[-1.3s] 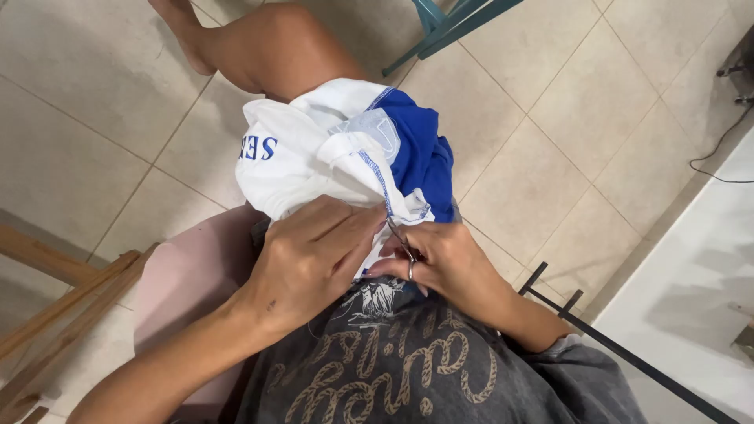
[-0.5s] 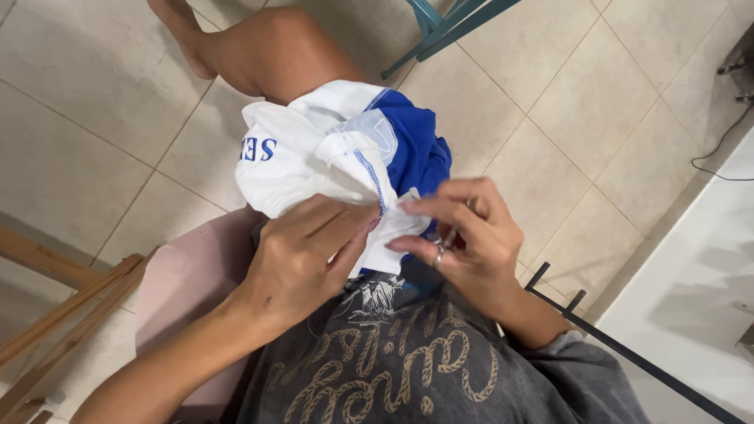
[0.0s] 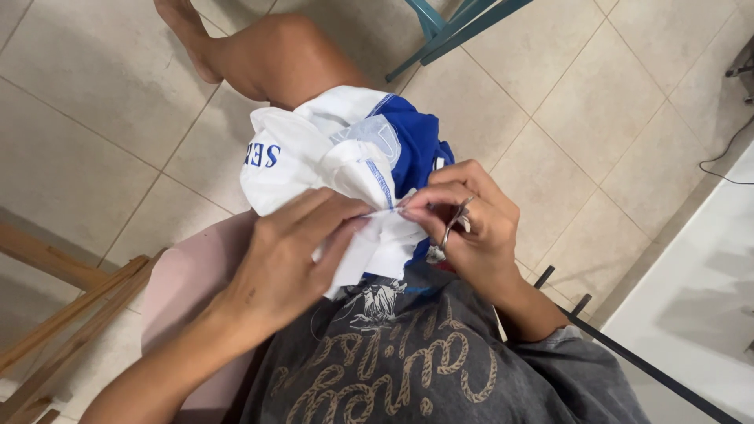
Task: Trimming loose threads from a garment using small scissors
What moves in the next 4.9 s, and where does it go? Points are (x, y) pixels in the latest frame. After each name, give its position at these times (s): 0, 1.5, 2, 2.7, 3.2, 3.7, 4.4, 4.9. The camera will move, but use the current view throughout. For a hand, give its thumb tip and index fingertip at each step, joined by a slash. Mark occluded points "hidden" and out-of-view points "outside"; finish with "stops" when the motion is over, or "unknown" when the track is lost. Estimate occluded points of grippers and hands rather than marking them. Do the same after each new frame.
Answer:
small metal scissors: (458, 216) (401, 242) (402, 249) (446, 224) (453, 221) (491, 236) (396, 242) (401, 241)
left hand: (364, 226)/(374, 209) (359, 222)/(380, 219) (359, 220)/(383, 218) (365, 225)/(384, 218) (393, 256)/(368, 223) (372, 224)/(376, 213) (363, 220)/(375, 211) (363, 223)/(379, 215)
right hand: (404, 210)/(406, 197) (372, 280)/(383, 258) (373, 291)/(396, 270) (387, 236)/(396, 201) (392, 222)/(399, 211) (438, 214)/(431, 229) (366, 275)/(381, 256) (370, 268)/(412, 268)

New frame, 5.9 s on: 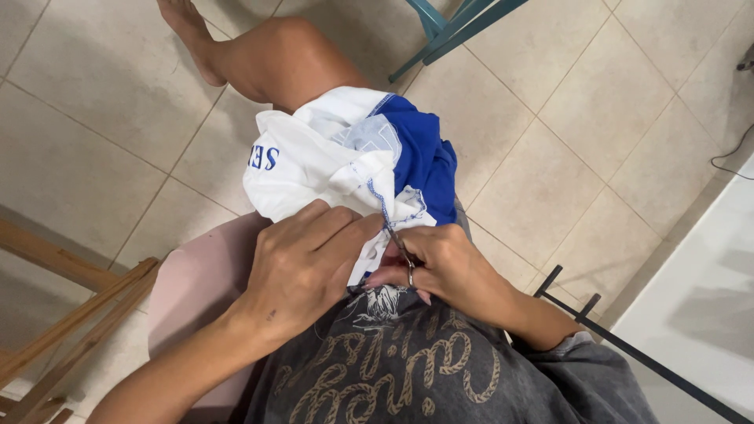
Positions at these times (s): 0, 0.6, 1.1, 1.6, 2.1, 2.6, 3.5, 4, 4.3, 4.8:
small metal scissors: (401, 247) (443, 223) (455, 229) (402, 255) (397, 244) (398, 244) (398, 248) (400, 247) (402, 243) (436, 222)
left hand: (357, 224)/(380, 220) (362, 224)/(377, 217) (379, 231)/(375, 222) (367, 226)/(374, 220) (365, 226)/(374, 221) (367, 226)/(377, 221) (366, 225)/(376, 219) (361, 222)/(373, 219) (367, 227)/(378, 221) (368, 226)/(379, 220)
right hand: (372, 289)/(392, 268) (388, 225)/(394, 204) (395, 230)/(401, 217) (371, 290)/(392, 262) (368, 274)/(383, 254) (368, 275)/(390, 257) (371, 292)/(380, 265) (371, 293)/(383, 269) (371, 282)/(381, 265) (382, 236)/(389, 200)

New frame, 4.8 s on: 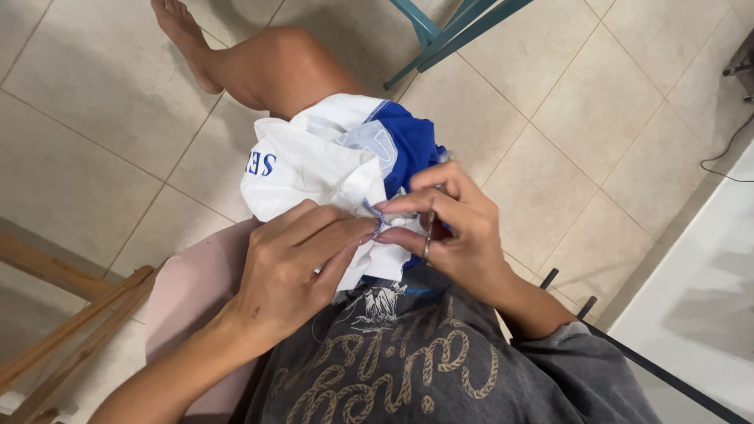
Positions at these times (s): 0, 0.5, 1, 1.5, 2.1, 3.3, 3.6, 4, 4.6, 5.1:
small metal scissors: (430, 224) (442, 233) (413, 281) (390, 252) (391, 251) (394, 252) (420, 260) (449, 222) (440, 232) (388, 261)
left hand: (363, 229)/(374, 223) (382, 243)/(362, 225) (358, 227)/(363, 224) (355, 228)/(366, 224) (345, 224)/(369, 227) (351, 229)/(369, 229) (349, 228)/(365, 229) (352, 230)/(355, 225) (352, 230)/(361, 225) (348, 230)/(361, 221)
right hand: (377, 238)/(384, 203) (387, 240)/(389, 226) (379, 315)/(382, 270) (362, 298)/(372, 259) (367, 299)/(384, 268) (368, 297)/(388, 280) (382, 279)/(386, 262) (403, 214)/(409, 204) (395, 217)/(399, 212) (354, 297)/(374, 265)

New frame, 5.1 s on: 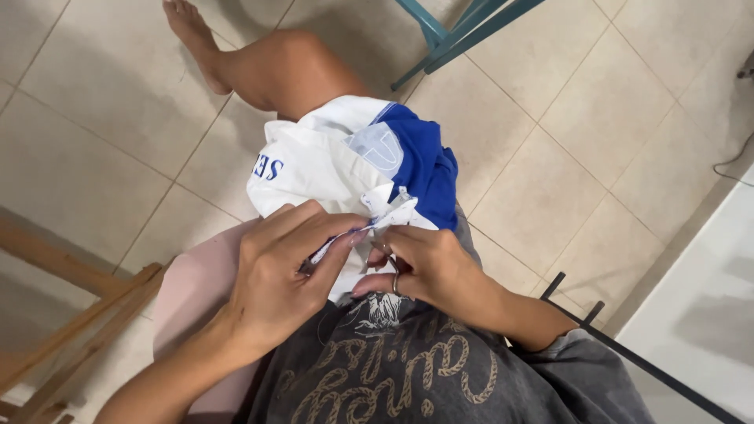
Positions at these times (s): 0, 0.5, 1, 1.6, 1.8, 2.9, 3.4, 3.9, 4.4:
small metal scissors: (392, 261) (391, 255) (393, 255) (394, 257) (395, 260) (402, 267) (443, 270) (462, 220) (448, 226)
left hand: (353, 231)/(365, 221) (353, 232)/(369, 223) (355, 230)/(371, 224) (354, 230)/(371, 225) (352, 230)/(366, 226) (365, 244)/(374, 231) (356, 234)/(365, 233) (329, 226)/(342, 225) (385, 251)/(354, 212)
right hand: (359, 297)/(378, 266) (360, 292)/(373, 263) (370, 293)/(373, 273) (396, 294)/(380, 279) (370, 299)/(378, 281) (393, 328)/(389, 328) (402, 268)/(397, 274) (413, 203)/(424, 201) (406, 222)/(408, 213)

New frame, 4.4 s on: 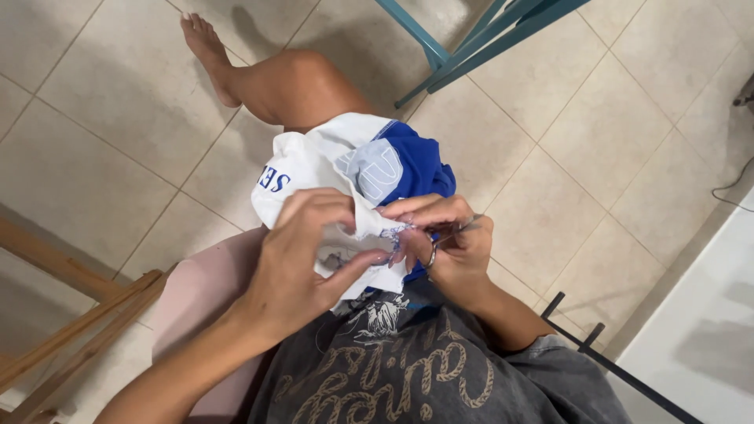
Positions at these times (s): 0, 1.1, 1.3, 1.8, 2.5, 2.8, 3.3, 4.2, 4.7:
small metal scissors: (445, 238) (447, 207) (443, 200) (418, 262) (420, 277) (425, 239) (420, 243) (440, 204) (497, 227)
left hand: (384, 260)/(356, 221) (360, 256)/(354, 215) (362, 246)/(360, 225) (354, 232)/(350, 232) (367, 242)/(356, 218) (364, 241)/(344, 214) (328, 237)/(346, 222) (316, 224)/(342, 216) (347, 243)/(350, 229)
right hand: (406, 233)/(408, 224) (398, 229)/(395, 207) (392, 217)/(396, 196) (374, 226)/(373, 224) (389, 232)/(388, 226) (384, 207)/(387, 207) (378, 224)/(390, 212) (388, 211)/(413, 202) (432, 252)/(462, 174)

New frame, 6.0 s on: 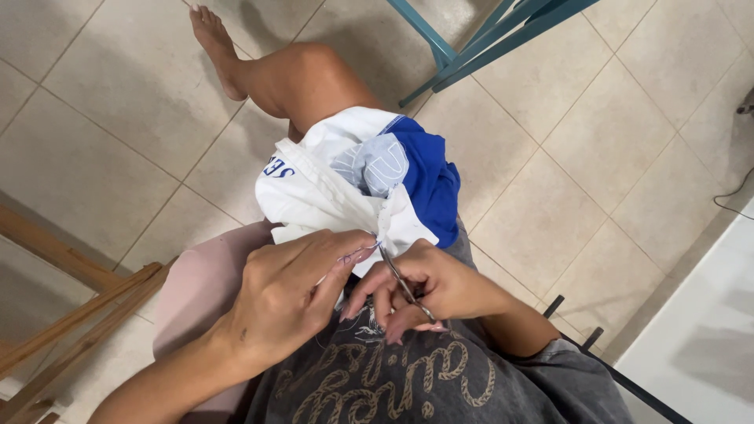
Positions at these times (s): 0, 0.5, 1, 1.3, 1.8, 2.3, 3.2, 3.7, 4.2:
small metal scissors: (399, 279) (411, 297) (399, 293) (397, 296) (401, 302) (404, 291) (430, 302) (445, 233) (460, 223)
left hand: (350, 253)/(366, 238) (369, 274)/(380, 271) (366, 266)/(371, 265) (364, 267)/(377, 266) (356, 255)/(375, 257) (364, 262)/(377, 262) (364, 260)/(375, 257) (346, 241)/(353, 241) (334, 240)/(343, 244)
right hand: (383, 344)/(352, 313) (442, 366)/(371, 342) (401, 359)/(395, 325) (384, 355)/(378, 332) (403, 369)/(383, 342) (398, 352)/(387, 331) (407, 333)/(400, 317) (397, 244)/(404, 233) (410, 232)/(417, 222)

